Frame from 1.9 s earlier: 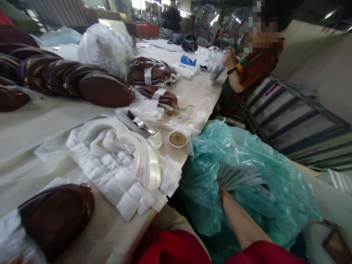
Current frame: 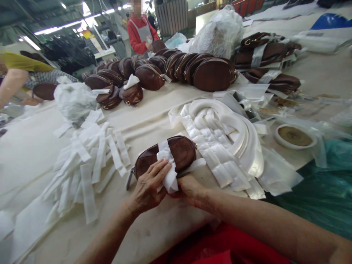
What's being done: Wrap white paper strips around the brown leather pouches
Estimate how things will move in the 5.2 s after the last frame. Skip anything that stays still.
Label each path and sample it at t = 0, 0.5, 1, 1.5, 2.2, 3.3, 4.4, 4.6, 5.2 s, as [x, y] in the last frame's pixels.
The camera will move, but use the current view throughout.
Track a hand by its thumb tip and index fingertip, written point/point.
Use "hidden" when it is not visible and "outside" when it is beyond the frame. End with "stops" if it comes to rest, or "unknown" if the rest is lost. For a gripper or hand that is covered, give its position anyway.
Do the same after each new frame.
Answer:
white paper wrapping strip: [164, 149] [163, 152] [162, 153] [161, 153] [161, 154] [160, 153] [162, 157] [163, 158] [164, 159]
left hand: [165, 181]/[172, 164] [165, 180]/[171, 167] [163, 180]/[170, 168] [164, 182]/[170, 171] [164, 182]/[167, 170] [173, 182]/[167, 168] [168, 186]/[170, 172] [172, 181]/[172, 172] [173, 179]/[173, 172]

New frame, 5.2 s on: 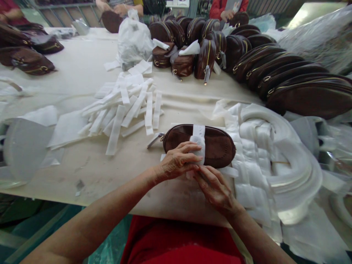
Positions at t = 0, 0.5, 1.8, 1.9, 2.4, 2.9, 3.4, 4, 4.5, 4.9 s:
white paper wrapping strip: [199, 143] [199, 145] [197, 157] [197, 153] [195, 142] [195, 140] [197, 140] [196, 139] [202, 144] [202, 143]
left hand: [198, 167]/[200, 161] [197, 173]/[200, 161] [196, 169]/[201, 164] [196, 169]/[201, 163] [189, 172]/[200, 161] [195, 162]/[197, 160] [193, 158]/[196, 155] [196, 165]/[203, 155] [200, 165]/[207, 156] [198, 165]/[206, 156]
right hand: [203, 181]/[192, 174] [214, 209]/[200, 197] [211, 215]/[195, 208] [210, 203]/[196, 198] [199, 148]/[197, 152] [196, 138]/[195, 142] [197, 139]/[195, 143] [199, 137]/[195, 139] outside outside/[349, 166]

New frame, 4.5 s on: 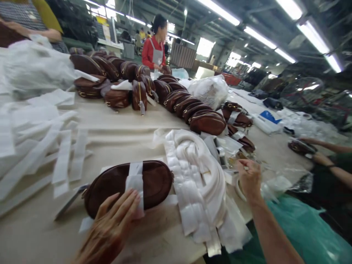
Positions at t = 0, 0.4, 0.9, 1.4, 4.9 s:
brown oval leather pouch: [129, 191] [133, 191] [132, 194] [133, 189] [279, 124]
brown oval leather pouch: [208, 123] [208, 123] [208, 123] [208, 123] [190, 126]
white paper wrapping strip: [135, 187] [139, 187] [138, 189] [132, 185] [282, 124]
left hand: [135, 214]/[141, 199] [133, 215]/[141, 199] [133, 215]/[141, 200] [125, 217]/[137, 200] unknown
right hand: [233, 161]/[233, 164] [231, 162]/[229, 166] [236, 182]/[236, 187] [163, 202]/[168, 206] [206, 119]/[201, 115]

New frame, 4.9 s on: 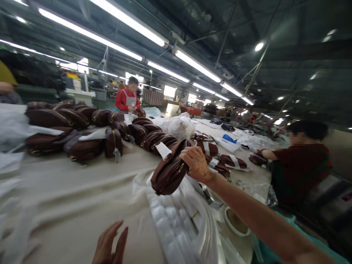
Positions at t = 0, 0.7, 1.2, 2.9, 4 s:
brown oval leather pouch: [172, 169] hidden hidden outside outside
right hand: [184, 163]/[179, 160] outside outside [12, 257]/[11, 259] outside

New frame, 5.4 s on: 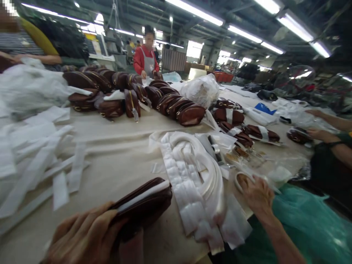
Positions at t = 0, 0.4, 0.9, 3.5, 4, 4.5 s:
brown oval leather pouch: hidden [118, 222] [104, 230] [123, 203] [129, 202] [131, 201]
narrow white paper strip: hidden [132, 203] [120, 211] hidden hidden hidden
white paper wrapping strip: [132, 248] [132, 248] hidden outside [111, 167] [117, 169]
right hand: [244, 179]/[244, 180] [180, 158]/[186, 162] [150, 148]/[151, 149] outside [115, 172]/[120, 165] [108, 178]/[114, 176]

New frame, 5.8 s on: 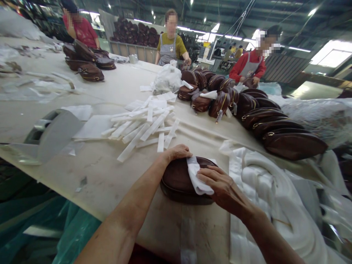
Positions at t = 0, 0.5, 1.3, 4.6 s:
white paper wrapping strip: [193, 165] [193, 169] [193, 168] [198, 172]
left hand: [192, 158]/[188, 157] [195, 158]/[193, 157] [182, 197]/[197, 193] [186, 194]/[204, 194]
right hand: [205, 183]/[194, 179] [197, 198]/[190, 183] [207, 198]/[192, 186] outside

